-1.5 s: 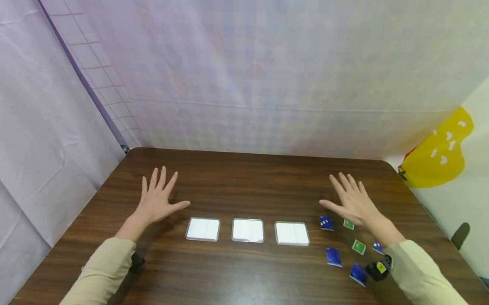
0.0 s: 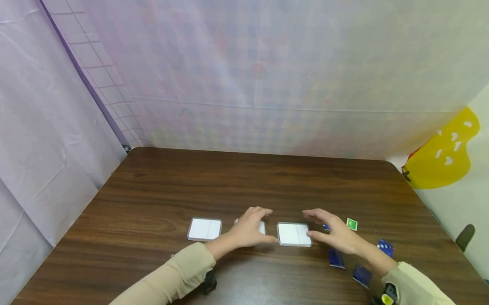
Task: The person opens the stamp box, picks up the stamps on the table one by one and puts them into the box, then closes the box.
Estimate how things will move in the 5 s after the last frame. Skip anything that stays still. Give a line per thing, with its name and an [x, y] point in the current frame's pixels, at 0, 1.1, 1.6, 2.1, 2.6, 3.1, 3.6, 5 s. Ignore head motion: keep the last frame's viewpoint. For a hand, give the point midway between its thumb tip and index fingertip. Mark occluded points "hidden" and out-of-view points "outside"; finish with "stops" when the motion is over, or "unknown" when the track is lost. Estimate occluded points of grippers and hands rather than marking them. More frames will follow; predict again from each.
left hand: [281, 224] [288, 233] stops
right hand: [311, 219] [305, 232] stops

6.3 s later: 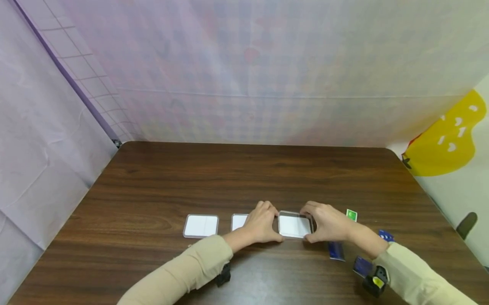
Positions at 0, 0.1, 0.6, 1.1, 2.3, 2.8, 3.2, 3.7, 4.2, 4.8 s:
clear plastic box lid: [296, 224] [296, 223] [299, 205] [293, 199] stops
left hand: [287, 225] [287, 225] [287, 225] [287, 226] [284, 224] [251, 218] [236, 222] [240, 226] stops
right hand: [307, 224] [307, 222] [309, 205] [305, 197] [303, 197] [283, 206] [266, 217] [262, 222] stops

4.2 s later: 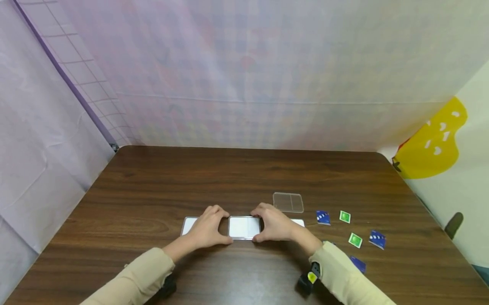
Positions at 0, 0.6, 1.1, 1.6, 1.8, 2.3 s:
clear plastic box lid: [244, 227] [244, 228] [244, 227] [248, 216] [250, 209] [244, 198]
right hand: [259, 225] [258, 226] [258, 225] [263, 214] [263, 207] [257, 196]

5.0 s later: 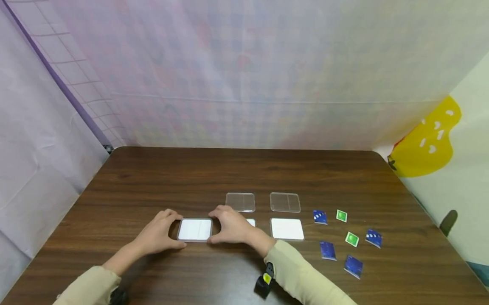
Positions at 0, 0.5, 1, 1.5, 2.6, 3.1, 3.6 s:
clear plastic box lid: [195, 230] [195, 232] [195, 232] [195, 232] [200, 220] [202, 205] [199, 203]
right hand: [217, 225] [214, 230] [214, 231] [213, 231] [218, 219] [219, 203] [216, 200]

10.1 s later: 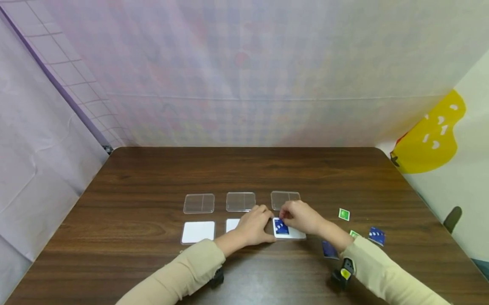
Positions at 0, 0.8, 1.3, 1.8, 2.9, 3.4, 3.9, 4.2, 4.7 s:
blue stamp with white figures: [377, 236] [377, 236] [377, 236] [377, 236] [377, 237] [341, 227] [310, 229] [302, 226] [298, 227]
right hand: [288, 217] [310, 210] [356, 213] [382, 230] [385, 228] [349, 219] [318, 220] [310, 219] [306, 220]

